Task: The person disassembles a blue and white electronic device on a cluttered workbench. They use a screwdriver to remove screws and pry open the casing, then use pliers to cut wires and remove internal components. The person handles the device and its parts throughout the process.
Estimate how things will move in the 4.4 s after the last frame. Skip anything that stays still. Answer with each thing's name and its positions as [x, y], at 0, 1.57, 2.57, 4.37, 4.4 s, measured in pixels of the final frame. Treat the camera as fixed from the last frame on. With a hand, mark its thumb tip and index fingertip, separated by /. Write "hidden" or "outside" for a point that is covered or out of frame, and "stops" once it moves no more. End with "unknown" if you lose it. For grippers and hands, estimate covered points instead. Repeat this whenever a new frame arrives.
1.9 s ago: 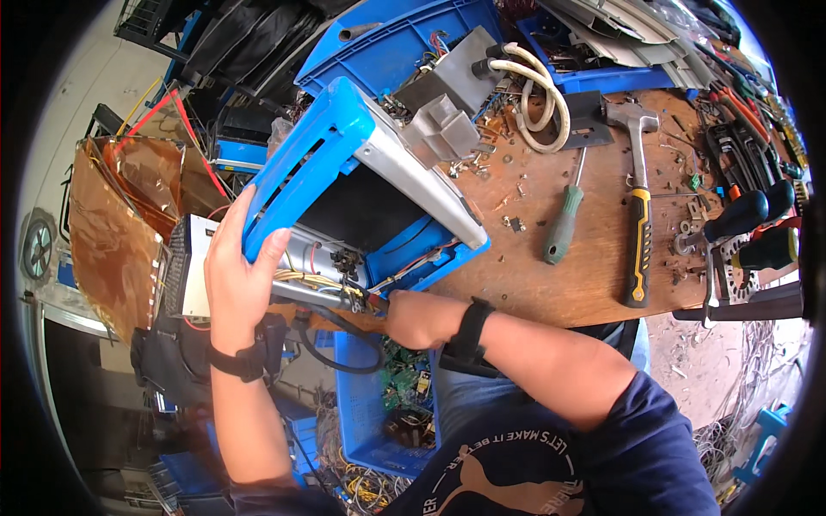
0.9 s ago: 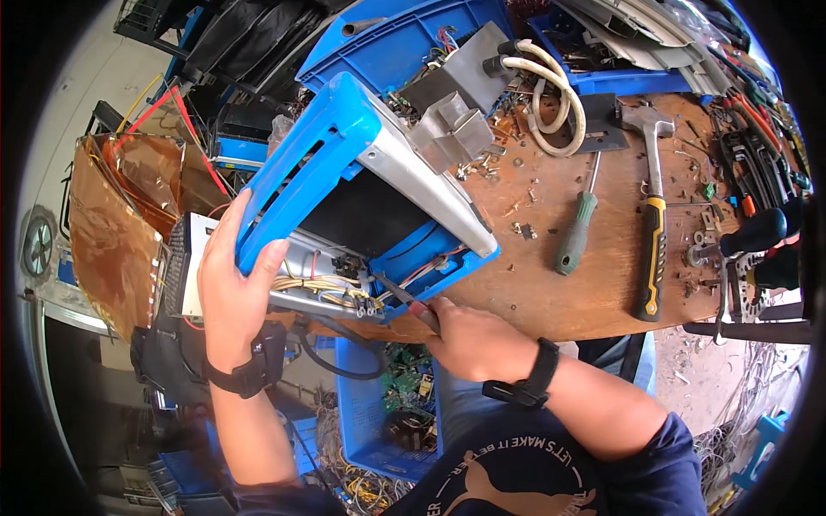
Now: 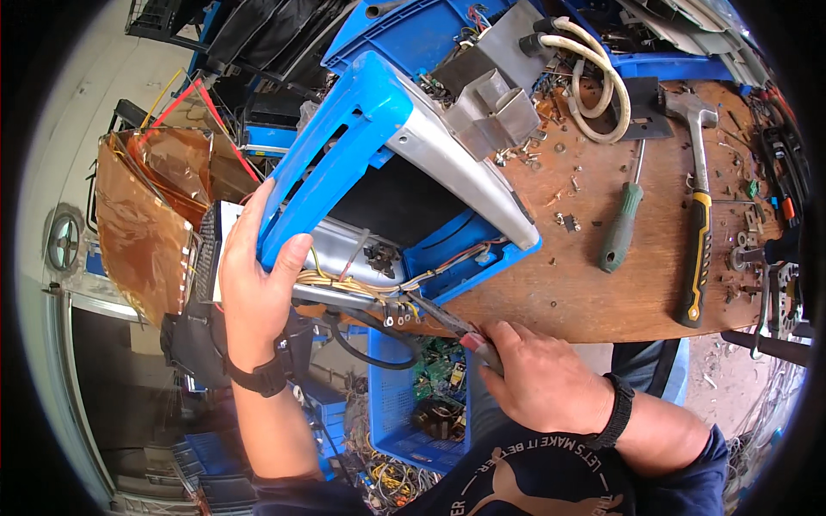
blue and silver device casing: [390, 191] [376, 208] [376, 208] [353, 243] [351, 245]
red-handled needle-nose pliers: [467, 338] [537, 346] [631, 301] [653, 219] [653, 219]
black cable with metal connector and wire ends: [342, 338] [342, 338] [297, 306] [318, 302] [318, 302]
left hand: [308, 236]/[268, 184] [195, 277]/[207, 247] [346, 288]/[349, 290] [351, 282]/[373, 280] [350, 284]/[376, 282]
right hand: [482, 354]/[494, 340] [548, 380]/[542, 355] [621, 343]/[622, 302] [267, 251]/[267, 234] [266, 253]/[266, 235]

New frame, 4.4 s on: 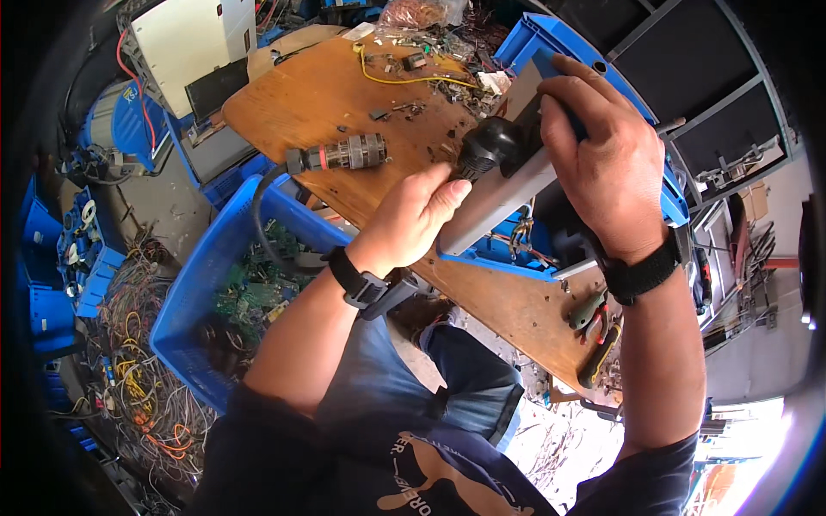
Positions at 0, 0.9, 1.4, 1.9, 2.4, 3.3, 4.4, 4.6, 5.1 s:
blue and silver device casing: [549, 181] [568, 200] [576, 200] [587, 181] [587, 181] [585, 175] [596, 191] [614, 203] [614, 203]
black cable with metal connector and wire ends: [462, 170] [447, 173] [437, 175] [435, 175] [436, 167] [439, 174] [468, 217] [464, 261] [466, 228]
left hand: [463, 182]/[451, 198] [435, 184]/[411, 191] [424, 189]/[402, 186] [413, 182]/[407, 171] [400, 175]/[400, 169] [417, 179]/[405, 168] [413, 176]/[403, 138] [433, 118]/[417, 53] [434, 100]/[436, 67]
right hand: [548, 99]/[551, 88] [541, 102]/[548, 101] [541, 101]/[545, 84] [541, 177]/[540, 161] [505, 181]/[491, 155] [516, 185]/[524, 153] [477, 196]/[509, 141] [497, 173]/[508, 154] [494, 180]/[503, 158]

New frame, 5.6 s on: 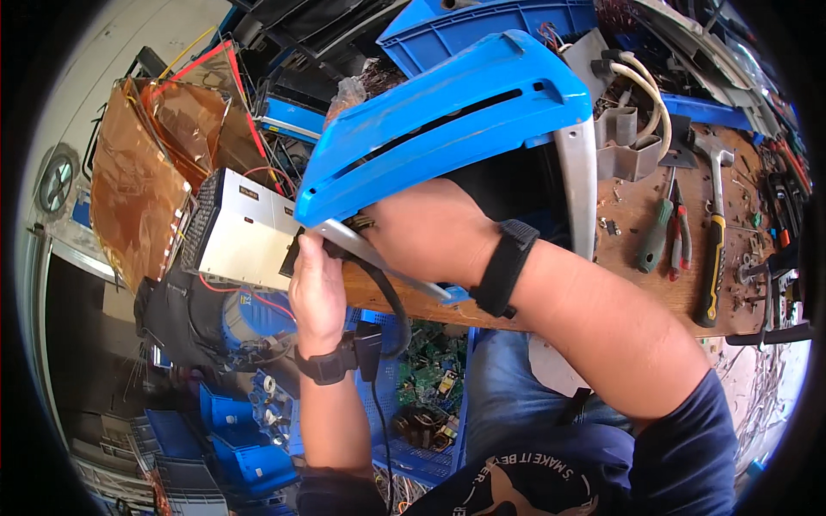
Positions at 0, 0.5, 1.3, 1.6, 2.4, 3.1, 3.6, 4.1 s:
blue and silver device casing: [458, 165] [435, 183] [452, 176] [454, 174] [466, 164] [458, 161] stops
black cable with metal connector and wire ends: [377, 277] [366, 275] [360, 251] [354, 259] [351, 265] [348, 264] [336, 274] [336, 280]
left hand: [298, 238]/[319, 199] [327, 241]/[324, 206] [390, 243]/[397, 235] [383, 237]/[388, 230] [370, 255]/[372, 247] [367, 246]/[376, 246] [363, 257]/[368, 255] [374, 265]/[373, 256]
right hand: [372, 238]/[374, 220] [399, 238]/[401, 217] [418, 234]/[416, 212] [431, 265]/[427, 232] [433, 304]/[424, 256] [364, 200]/[364, 188] [376, 230]/[375, 221] [357, 211]/[360, 206]

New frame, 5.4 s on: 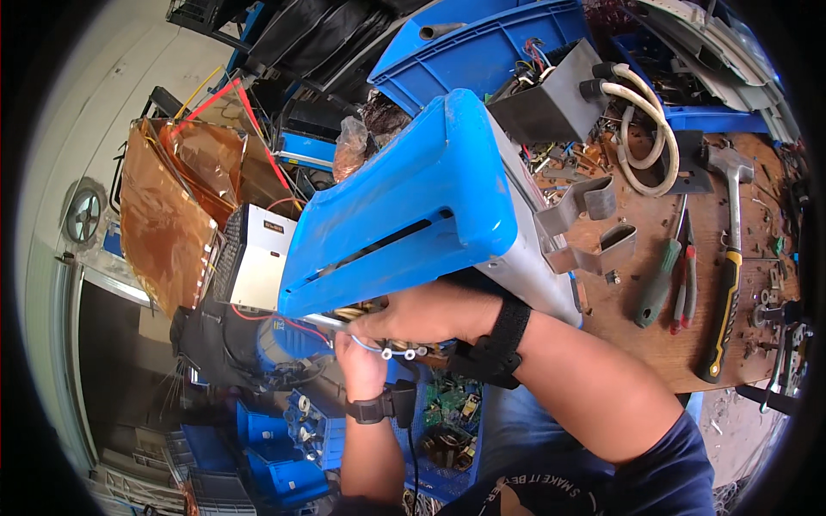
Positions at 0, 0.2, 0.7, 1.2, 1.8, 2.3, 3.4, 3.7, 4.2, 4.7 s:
black cable with metal connector and wire ends: [361, 329] [373, 347] [378, 361] [391, 359] [374, 363] [376, 359] [344, 330] [355, 325] [359, 324] [367, 336]
left hand: [359, 319]/[363, 309] [357, 323]/[364, 315] [354, 327]/[364, 319] [358, 325]/[367, 310] [351, 330]/[358, 320] [352, 325]/[366, 320] [362, 322]/[376, 323] [372, 314]/[387, 315] [380, 314]/[383, 298] [342, 329]/[297, 312]
right hand: [359, 311]/[363, 312] [390, 332]/[379, 299] [395, 342]/[390, 315] [396, 340]/[385, 305] [405, 337]/[396, 316] [394, 337]/[377, 297] [355, 295]/[360, 294] [353, 290]/[360, 299] [378, 339]/[363, 294] [367, 281]/[364, 273]

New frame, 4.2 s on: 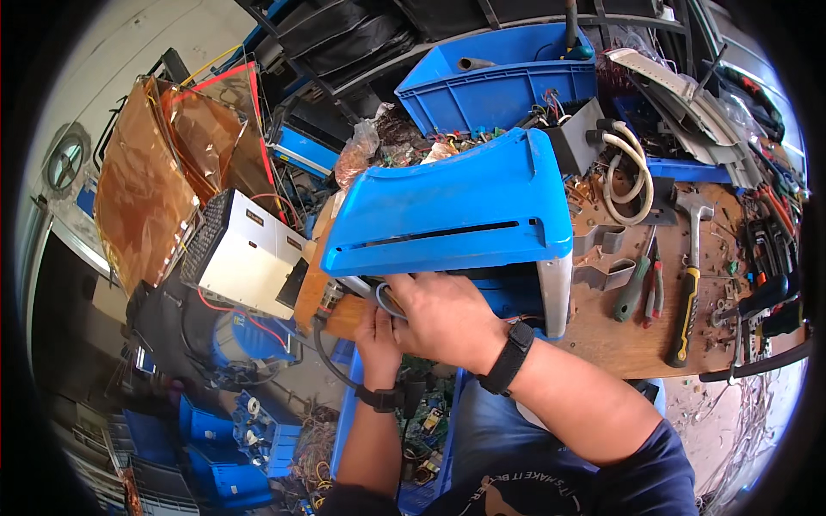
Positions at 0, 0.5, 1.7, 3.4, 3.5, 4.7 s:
black cable with metal connector and wire ends: [368, 307] [382, 315] [385, 330] [382, 323] [384, 322] [357, 293]
left hand: [381, 304]/[385, 290] [355, 307]/[312, 283] [378, 266]/[350, 219] [390, 251]/[361, 197] [390, 253]/[361, 198] [400, 282]/[394, 281]
right hand: [399, 315]/[391, 270] [393, 261]/[389, 255] [412, 334]/[381, 300] [412, 261]/[405, 231] [410, 261]/[404, 232] [368, 260]/[372, 260]

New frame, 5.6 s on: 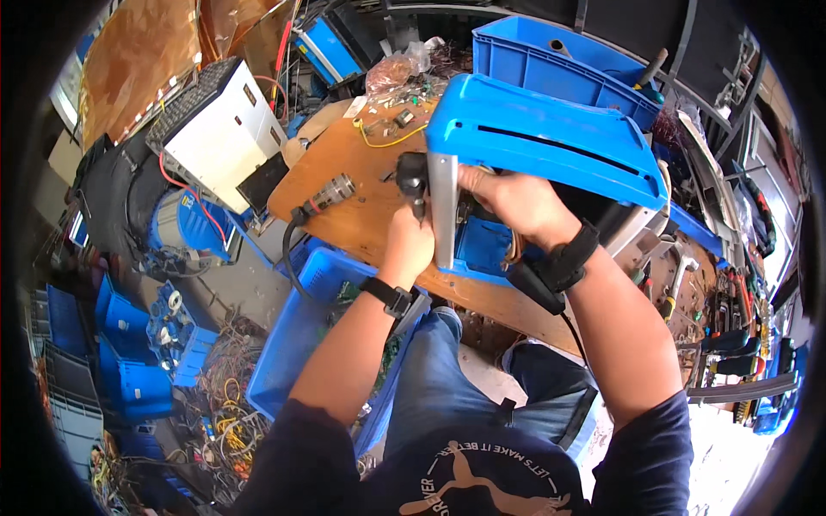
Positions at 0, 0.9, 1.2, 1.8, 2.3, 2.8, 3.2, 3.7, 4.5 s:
blue and silver device casing: [536, 178] [538, 181] [538, 181] [538, 181] [538, 181] [538, 181] [536, 177] [533, 157] [526, 158]
black cable with metal connector and wire ends: [418, 206] [423, 208] [416, 210] [412, 203] [422, 219] [425, 234] [434, 215] [448, 208] [453, 189]
left hand: [433, 211]/[440, 212] [434, 205]/[437, 215] [427, 210]/[423, 213] [426, 202]/[427, 201] [430, 236]/[416, 219] [415, 291]/[393, 268] [443, 241]/[420, 215] [446, 233]/[434, 209] [481, 193]/[450, 145]
right hand: [453, 170]/[455, 167] [481, 177]/[483, 146] [489, 179]/[492, 157] [509, 198]/[519, 162] [579, 269]/[591, 240] [608, 238]/[642, 220] [588, 231]/[602, 218] [599, 194]/[600, 193] [603, 185]/[603, 192]

